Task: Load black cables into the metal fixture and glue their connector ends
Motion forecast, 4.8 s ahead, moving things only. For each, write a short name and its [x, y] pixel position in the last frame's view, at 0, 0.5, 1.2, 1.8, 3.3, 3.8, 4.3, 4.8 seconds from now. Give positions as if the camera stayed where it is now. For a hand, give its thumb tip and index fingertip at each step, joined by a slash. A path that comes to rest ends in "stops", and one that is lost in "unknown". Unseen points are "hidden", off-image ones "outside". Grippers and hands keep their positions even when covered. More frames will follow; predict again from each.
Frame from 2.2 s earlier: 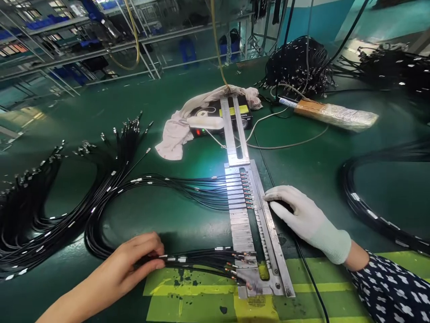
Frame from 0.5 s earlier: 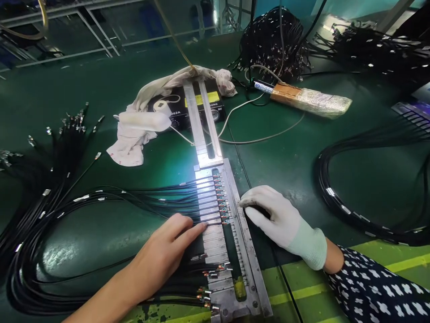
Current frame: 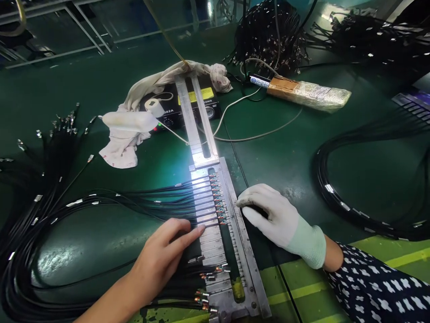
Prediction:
left hand: [181, 242]/[203, 230] [208, 230]/[225, 221] [179, 267]/[178, 271] [170, 273]/[175, 274] [185, 254]/[206, 237] [196, 257]/[203, 255] [196, 253]/[214, 244] [197, 254]/[214, 243]
right hand: [246, 207]/[239, 210] [246, 208]/[239, 212] [247, 210]/[239, 212] [247, 210]/[239, 212] [245, 208]/[239, 213] [252, 215]/[244, 221] stops

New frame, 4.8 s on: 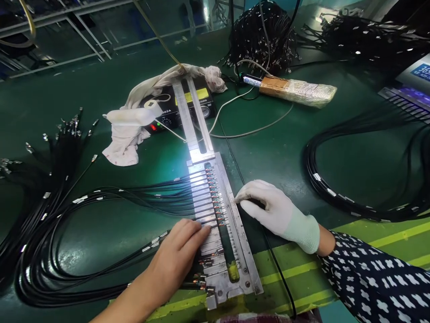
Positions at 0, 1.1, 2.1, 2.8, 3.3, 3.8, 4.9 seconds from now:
left hand: [195, 241]/[210, 230] [191, 250]/[206, 243] [184, 251]/[206, 235] [180, 263]/[186, 262] [186, 254]/[210, 243] [184, 262]/[206, 243] [192, 263]/[213, 251]
right hand: [243, 202]/[236, 206] [246, 208]/[239, 212] [245, 206]/[239, 210] [245, 207]/[240, 212] [246, 206]/[240, 211] [245, 206]/[239, 211] [247, 212]/[242, 216]

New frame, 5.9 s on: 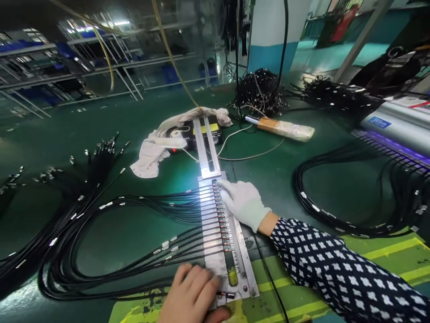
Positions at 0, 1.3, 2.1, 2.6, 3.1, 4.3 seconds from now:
slotted metal fixture: [224, 229] [223, 212] stops
left hand: [226, 307]/[219, 279] [195, 241]/[204, 237] [205, 242]/[214, 237] [200, 247]/[215, 237] [198, 270]/[201, 270] [183, 242]/[186, 239]
right hand: [223, 192]/[219, 183] [238, 205]/[234, 201] [238, 205]/[233, 202] [238, 205]/[234, 202] [242, 211]/[236, 208] [241, 210]/[236, 209]

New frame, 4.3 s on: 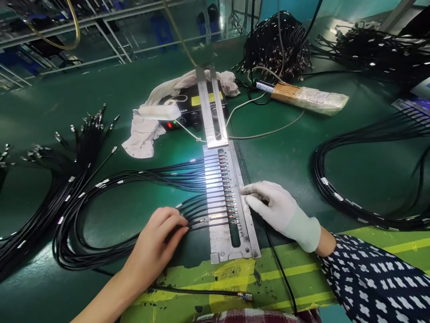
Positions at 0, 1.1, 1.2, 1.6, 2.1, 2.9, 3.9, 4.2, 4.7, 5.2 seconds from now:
single black cable with connector: [195, 291] [195, 291] [195, 291] [195, 291] [149, 288] [198, 240] [214, 246] [208, 250] [204, 255] [209, 248]
left hand: [183, 229]/[186, 226] [205, 236]/[221, 230] [206, 236]/[222, 230] [196, 245]/[218, 231] [200, 272]/[209, 272] [199, 243]/[221, 237] [236, 243]/[232, 252] [233, 235]/[223, 246] [223, 230]/[221, 238] [219, 243]/[228, 247]
right hand: [248, 196]/[242, 195] [247, 196]/[242, 194] [247, 195]/[242, 195] [248, 195]/[242, 195] [248, 197]/[242, 195] [248, 196]/[242, 194] [237, 236]/[253, 252] [230, 231]/[245, 250] [230, 228]/[243, 248] [230, 230]/[241, 251]

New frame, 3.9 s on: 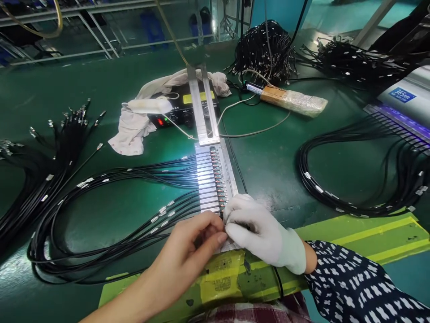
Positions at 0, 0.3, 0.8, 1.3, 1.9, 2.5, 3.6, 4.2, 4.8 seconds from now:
single black cable with connector: [205, 235] [199, 239] [196, 243] [200, 237] [203, 232] [209, 225] [210, 227] [212, 233] [208, 241]
left hand: [226, 233]/[223, 243] [223, 225]/[214, 238] [214, 222]/[212, 230] [210, 235]/[218, 238] [213, 230]/[218, 232] [210, 234]/[216, 222] [195, 246]/[212, 231] [213, 239]/[229, 229] [206, 254]/[211, 244]
right hand: [227, 227]/[242, 242] [221, 223]/[235, 241] [221, 220]/[233, 238] [221, 222]/[231, 241] [222, 221]/[231, 240] [229, 211]/[238, 233] [244, 194]/[246, 209] [242, 194]/[248, 210] [240, 191]/[235, 188]

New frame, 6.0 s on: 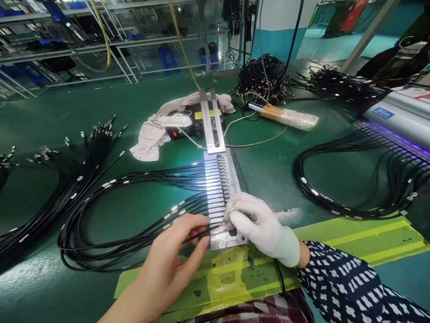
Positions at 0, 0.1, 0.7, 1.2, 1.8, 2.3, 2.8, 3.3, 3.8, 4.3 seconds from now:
single black cable with connector: [205, 230] [207, 230] [208, 230] [209, 232] [212, 235] [211, 236] [211, 238] [212, 237] [214, 230] [212, 243]
left hand: [203, 238]/[208, 228] [209, 239]/[217, 220] [213, 236]/[223, 224] [218, 235]/[220, 222] [225, 231]/[221, 237] [224, 231]/[217, 243] [219, 235]/[220, 239] [220, 233]/[219, 244] [209, 227]/[216, 231] [211, 263]/[219, 251]
right hand: [229, 214]/[234, 229] [228, 214]/[235, 230] [226, 213]/[236, 231] [226, 217]/[234, 235] [224, 223]/[232, 241] [223, 229]/[233, 244] [223, 225]/[230, 241] [222, 226]/[233, 241] [223, 217]/[234, 233] [226, 223]/[233, 238]

